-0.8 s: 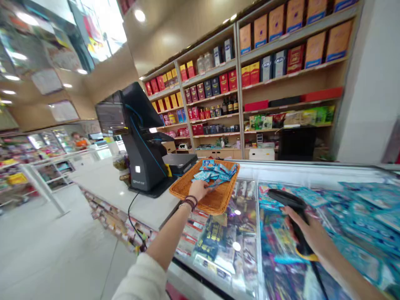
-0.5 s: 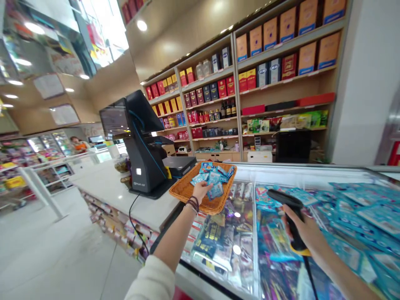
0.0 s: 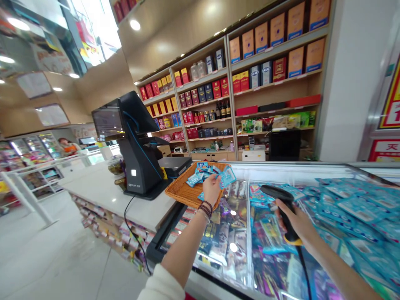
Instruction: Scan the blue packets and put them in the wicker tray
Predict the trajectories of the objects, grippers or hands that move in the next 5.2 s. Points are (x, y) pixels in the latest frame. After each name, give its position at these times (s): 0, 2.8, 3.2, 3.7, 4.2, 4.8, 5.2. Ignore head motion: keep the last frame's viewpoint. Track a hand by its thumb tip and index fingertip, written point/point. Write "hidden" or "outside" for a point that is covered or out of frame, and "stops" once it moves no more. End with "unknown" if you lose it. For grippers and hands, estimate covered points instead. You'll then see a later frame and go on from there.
black and yellow barcode scanner: hidden outside (360, 218) (261, 209) (278, 210) (278, 218) (279, 218)
blue packet: (226, 178) (343, 194) hidden hidden hidden hidden hidden
blue packet: (202, 197) (202, 197) (202, 197) (209, 194) (224, 195) (247, 197) (246, 196)
left hand: (220, 177)/(221, 178) (356, 204)/(354, 190) (257, 184)/(261, 176) (209, 191)/(205, 187) unknown

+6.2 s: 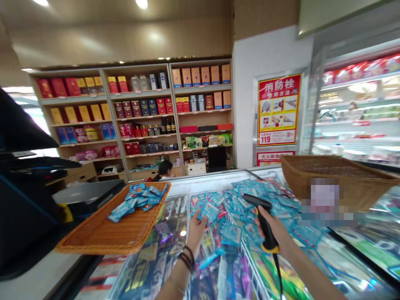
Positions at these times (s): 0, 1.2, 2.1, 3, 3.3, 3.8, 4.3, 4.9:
black and yellow barcode scanner: (264, 220) (212, 212) (200, 222) (205, 222) (207, 223) (209, 224) (215, 224) (207, 229)
blue packet: hidden hidden hidden (127, 208) (127, 207) (132, 207) (183, 213) (189, 211)
left hand: (210, 213)/(205, 209) (151, 206)/(154, 199) (138, 234)/(147, 217) (131, 223)/(132, 221) (127, 225)/(128, 214) (129, 213)/(129, 205) (183, 215)/(181, 215) (181, 220)/(181, 219)
right hand: (253, 206)/(258, 216) (203, 203)/(208, 210) (192, 213)/(196, 220) (197, 214)/(199, 221) (199, 215)/(201, 220) (200, 215)/(203, 221) (205, 215)/(210, 222) (197, 222)/(202, 233)

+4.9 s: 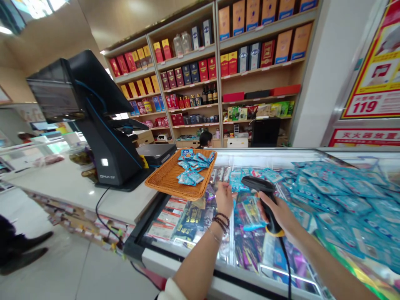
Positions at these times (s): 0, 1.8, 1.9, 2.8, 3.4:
black and yellow barcode scanner: (267, 202) outside (359, 210) (255, 199) (259, 198)
blue packet: hidden hidden hidden (195, 173) (210, 163)
left hand: (229, 186)/(229, 185) (283, 176)/(281, 170) (257, 175)/(258, 169) (201, 179)/(194, 171) (213, 168)/(209, 166)
right hand: (256, 192)/(258, 203) (380, 201)/(375, 210) (342, 193)/(339, 200) (246, 188)/(248, 196) (250, 188)/(253, 195)

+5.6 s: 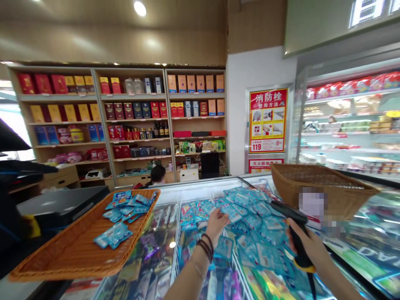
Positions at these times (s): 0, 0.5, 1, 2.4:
black and yellow barcode scanner: (298, 232) (267, 230) (191, 228) (190, 247)
blue packet: (118, 234) (118, 234) (118, 231) (163, 233)
left hand: (234, 212)/(227, 209) (224, 214)/(221, 203) (123, 232)/(125, 221) (160, 236)/(159, 232)
right hand: (284, 218)/(289, 231) (255, 218)/(259, 227) (181, 222)/(188, 229) (181, 236)/(186, 245)

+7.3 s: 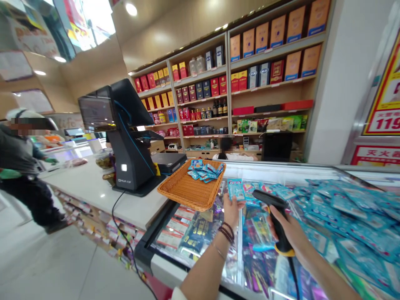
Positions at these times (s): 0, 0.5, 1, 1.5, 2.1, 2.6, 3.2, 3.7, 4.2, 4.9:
black and yellow barcode scanner: (277, 218) (272, 221) (272, 222) (331, 226) outside (318, 209) (272, 211) (270, 211) (275, 212) (277, 214)
blue packet: (235, 191) (235, 190) (234, 191) (251, 197) (341, 218) hidden hidden hidden hidden hidden
blue packet: hidden hidden hidden hidden hidden hidden hidden (209, 174) (207, 178) (205, 185)
left hand: (238, 191)/(234, 194) (237, 193)/(233, 195) (237, 192)/(233, 195) (253, 196)/(247, 199) (338, 222)/(333, 215) (238, 181)/(240, 178) (210, 181)/(216, 167) (209, 179)/(215, 174) unknown
right hand: (267, 205)/(268, 213) (260, 209)/(265, 225) (260, 210)/(265, 227) (315, 209)/(318, 220) outside (306, 195)/(308, 205) (262, 198)/(265, 209) (261, 198)/(263, 208) (264, 200)/(266, 208) (266, 201)/(268, 209)

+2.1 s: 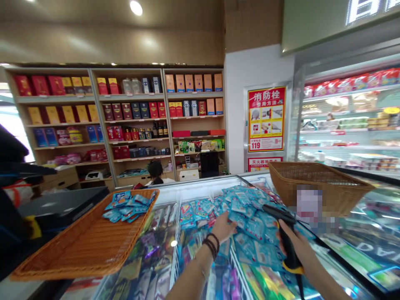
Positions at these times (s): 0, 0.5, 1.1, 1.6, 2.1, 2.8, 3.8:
black and yellow barcode scanner: (286, 235) (221, 219) (193, 234) (190, 236) (196, 235) (197, 236) (200, 232)
blue packet: hidden hidden hidden (137, 210) (133, 217) (126, 228) (166, 217)
left hand: (236, 223)/(234, 217) (167, 211)/(170, 206) (138, 218)/(147, 198) (136, 217)/(146, 208) unknown
right hand: (273, 219)/(279, 228) (212, 210)/(217, 217) (185, 224)/(190, 234) (182, 225)/(187, 235) (186, 226)/(190, 232) (187, 227)/(192, 233) (190, 224)/(197, 234)

